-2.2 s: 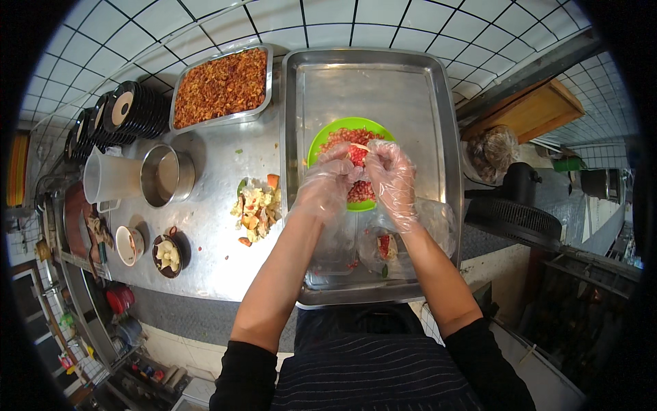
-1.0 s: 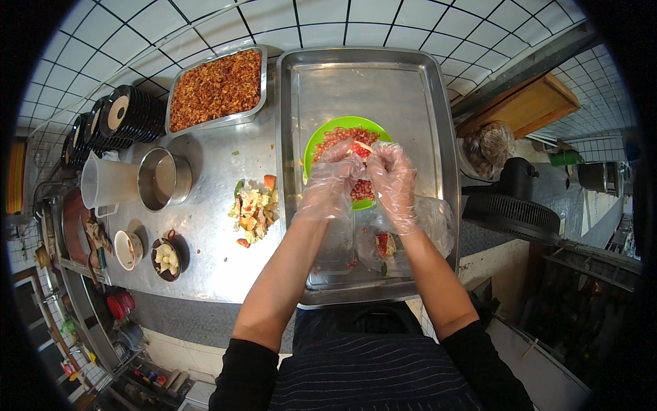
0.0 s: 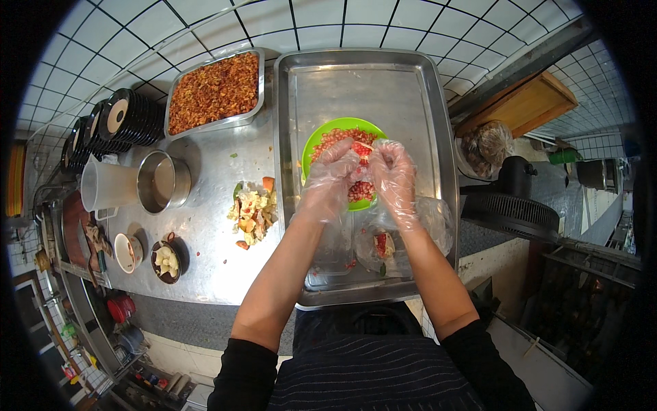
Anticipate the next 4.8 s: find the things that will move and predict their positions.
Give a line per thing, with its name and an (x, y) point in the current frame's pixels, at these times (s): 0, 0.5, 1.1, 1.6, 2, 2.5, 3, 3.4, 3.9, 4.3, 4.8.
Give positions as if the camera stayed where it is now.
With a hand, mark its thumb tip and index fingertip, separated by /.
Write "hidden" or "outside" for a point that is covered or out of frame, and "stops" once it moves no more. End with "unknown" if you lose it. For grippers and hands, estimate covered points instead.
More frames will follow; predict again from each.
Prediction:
pomegranate piece with pale pith: (362, 149) (363, 164) (364, 167) (361, 169) (364, 172) (358, 172) (359, 170) (358, 172) (362, 176) stops
left hand: (353, 156)/(353, 143) (359, 160)/(357, 149) (356, 156)/(361, 160) (358, 153)/(360, 164) (358, 162)/(359, 161) (360, 162)/(361, 161) (356, 158)/(358, 159) (356, 158)/(356, 160) (360, 169)/(363, 169) (359, 169)/(362, 173) (362, 175)/(365, 175)
right hand: (374, 156)/(375, 148) (371, 155)/(366, 151) (366, 171)/(368, 152) (365, 172)/(365, 154) (369, 168)/(364, 158) (365, 166)/(358, 152) (367, 165)/(365, 149) (366, 166)/(365, 154) (369, 169)/(368, 156) (371, 171)/(368, 159) (372, 174)/(368, 161)

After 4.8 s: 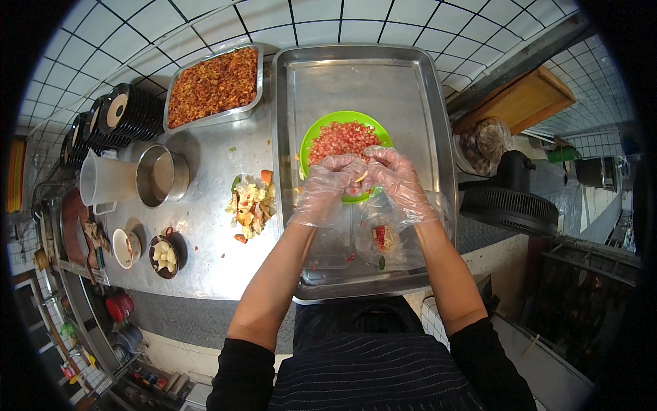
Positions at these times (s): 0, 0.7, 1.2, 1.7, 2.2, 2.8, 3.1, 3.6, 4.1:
pomegranate piece with pale pith: (362, 173) (361, 173) (357, 168) (359, 169) (364, 157) (359, 158) (357, 154) (356, 166) (352, 168)
left hand: (360, 167)/(363, 167) (356, 167)/(360, 167) (351, 162)/(355, 159) (355, 164)/(356, 157) (345, 163)/(350, 150) (363, 165)/(353, 150) (357, 160)/(353, 151) (352, 165)/(350, 157) (347, 168)/(345, 162)
right hand: (370, 166)/(366, 153) (368, 166)/(365, 153) (363, 165)/(361, 152) (365, 162)/(363, 148) (373, 156)/(369, 139) (370, 161)/(369, 139) (361, 166)/(362, 148) (363, 172)/(359, 166) (358, 174)/(356, 167)

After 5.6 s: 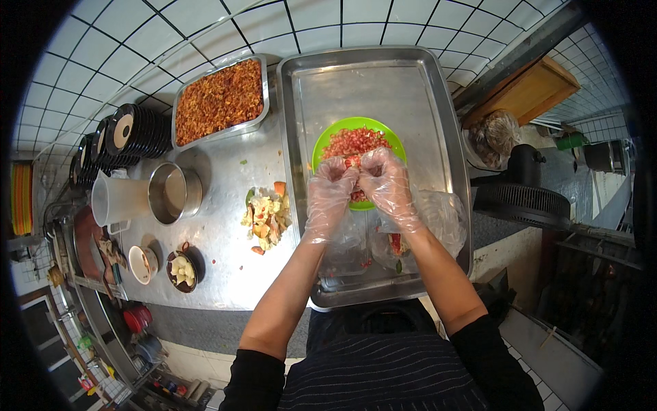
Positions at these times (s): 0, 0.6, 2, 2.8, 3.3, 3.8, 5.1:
pomegranate piece with pale pith: (353, 161) (353, 159) (359, 155) (360, 162) (361, 170) (364, 165) (367, 154)
left hand: (354, 170)/(347, 165) (354, 166)/(347, 161) (357, 161)/(349, 159) (365, 166)/(354, 151) (359, 174)/(353, 159) (363, 167)/(359, 158) (367, 161)/(359, 148)
right hand: (362, 168)/(366, 162) (364, 166)/(366, 157) (367, 162)/(369, 150) (374, 163)/(371, 151) (372, 169)/(369, 159) (366, 175)/(372, 172) (376, 165)/(374, 155)

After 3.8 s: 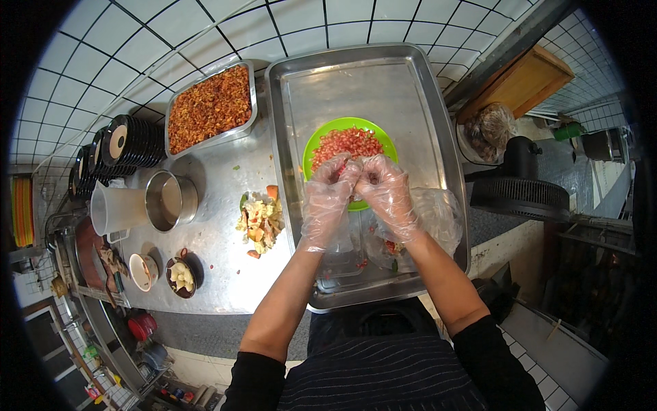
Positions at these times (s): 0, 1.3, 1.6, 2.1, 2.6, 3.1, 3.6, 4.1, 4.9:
pomegranate piece with pale pith: (355, 165) (358, 154) (352, 159) (348, 170) (349, 171) (359, 179) (359, 178) (366, 169) (362, 170)
left hand: (354, 167)/(350, 159) (358, 161)/(350, 148) (350, 162)/(348, 151) (341, 172)/(338, 163) (350, 180)/(346, 167) (352, 176)/(351, 165) (350, 167)/(354, 166) (358, 164)/(360, 160) (359, 165)/(361, 167)
right hand: (357, 175)/(363, 171) (368, 165)/(366, 154) (366, 163)/(364, 148) (360, 179)/(355, 170) (359, 182)/(362, 175) (363, 189)/(363, 178) (368, 187)/(370, 176) (372, 174)/(371, 167) (368, 179)/(365, 169)

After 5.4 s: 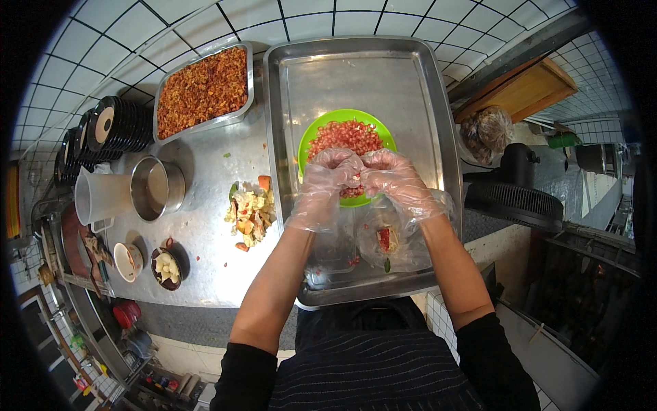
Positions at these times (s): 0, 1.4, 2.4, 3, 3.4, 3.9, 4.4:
pomegranate piece with pale pith: (359, 172) (359, 161) (358, 159) (366, 153) (368, 156) (386, 152) (381, 158)
left hand: (356, 163)/(358, 162) (358, 164)/(354, 155) (361, 168)/(355, 152) (360, 159)/(359, 152) (362, 159)/(362, 154) (355, 169)/(363, 137) (354, 150)/(359, 141)
right hand: (364, 174)/(361, 165) (370, 169)/(363, 164) (371, 164)/(364, 163) (376, 162)/(372, 151) (376, 165)/(375, 154) (391, 166)/(384, 150) (399, 161)/(382, 150)

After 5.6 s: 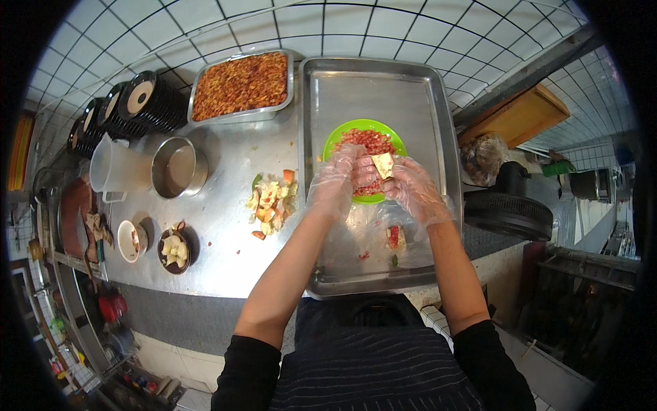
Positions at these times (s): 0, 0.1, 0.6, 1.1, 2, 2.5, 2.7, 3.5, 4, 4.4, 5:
pomegranate piece with pale pith: (383, 165) (368, 169) (270, 210) (270, 215) hidden hidden hidden hidden hidden hidden hidden
pomegranate wedge with red seeds: (395, 236) (395, 236) (395, 236) (397, 235) (400, 232) (404, 231) (401, 230) (329, 217) (345, 199) (287, 210) (280, 235)
left hand: (348, 147)/(361, 150) (339, 158)/(351, 159) (270, 211)/(268, 208) (254, 216)/(252, 212) (388, 242)/(387, 232) (406, 240)/(396, 225) (402, 236)/(398, 225) (327, 216)/(327, 200) (337, 197)/(339, 181) (281, 212)/(284, 193) (272, 235)/(277, 220)
right hand: (390, 172)/(389, 165) (378, 170)/(374, 168) (339, 200)/(336, 198) (376, 213)/(375, 217) (402, 240)/(406, 230) (414, 237)/(416, 229) (412, 239)/(414, 230) (350, 216)/(345, 210) (379, 203)/(377, 195) (379, 218)/(379, 215) (340, 215)/(340, 212)

